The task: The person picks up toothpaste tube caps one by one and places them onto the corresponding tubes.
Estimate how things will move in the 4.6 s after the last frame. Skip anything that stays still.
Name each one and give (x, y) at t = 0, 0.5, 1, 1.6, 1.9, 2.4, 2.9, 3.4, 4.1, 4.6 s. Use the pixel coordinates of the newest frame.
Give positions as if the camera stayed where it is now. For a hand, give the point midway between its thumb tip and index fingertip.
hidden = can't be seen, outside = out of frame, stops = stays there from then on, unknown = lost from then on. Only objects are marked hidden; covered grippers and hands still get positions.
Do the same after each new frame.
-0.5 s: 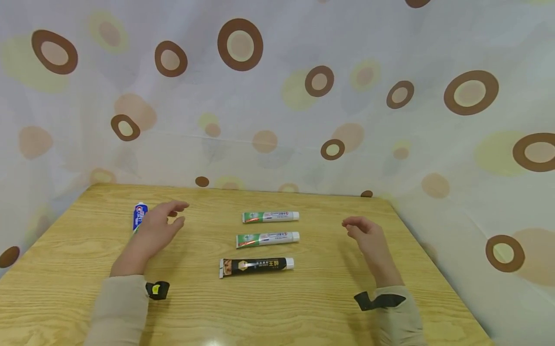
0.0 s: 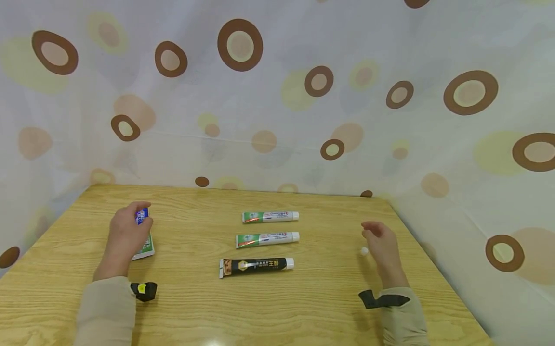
blue and green toothpaste tube: (142, 231) (144, 230) (144, 230) (145, 226) (147, 224) (150, 217) (163, 213) (178, 208) (205, 208) (227, 215)
small white toothpaste cap: (364, 251) (364, 251) (363, 250) (362, 250) (361, 249) (360, 249) (359, 244) (356, 238) (352, 230) (344, 226)
left hand: (162, 208) (162, 217) (160, 221) (160, 223) (163, 220) (164, 213) (178, 209) (191, 205) (216, 209) (233, 219)
right hand: (366, 224) (365, 232) (363, 239) (362, 244) (363, 245) (362, 245) (362, 240) (361, 234) (354, 227) (344, 221)

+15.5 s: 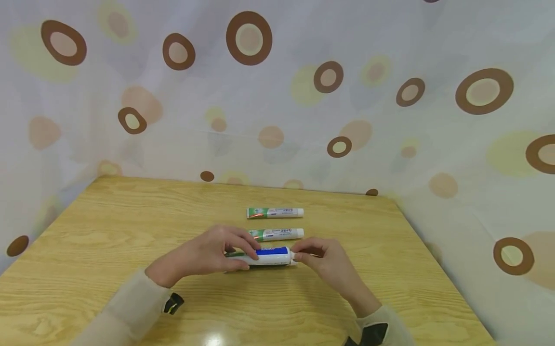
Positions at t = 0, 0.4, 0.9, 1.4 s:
blue and green toothpaste tube: (256, 257) (259, 272) (263, 285) (265, 290)
small white toothpaste cap: (293, 256) (294, 270) (297, 283) (299, 287)
left hand: (261, 261) (262, 279) (265, 296) (266, 302)
right hand: (299, 250) (300, 265) (302, 277) (302, 279)

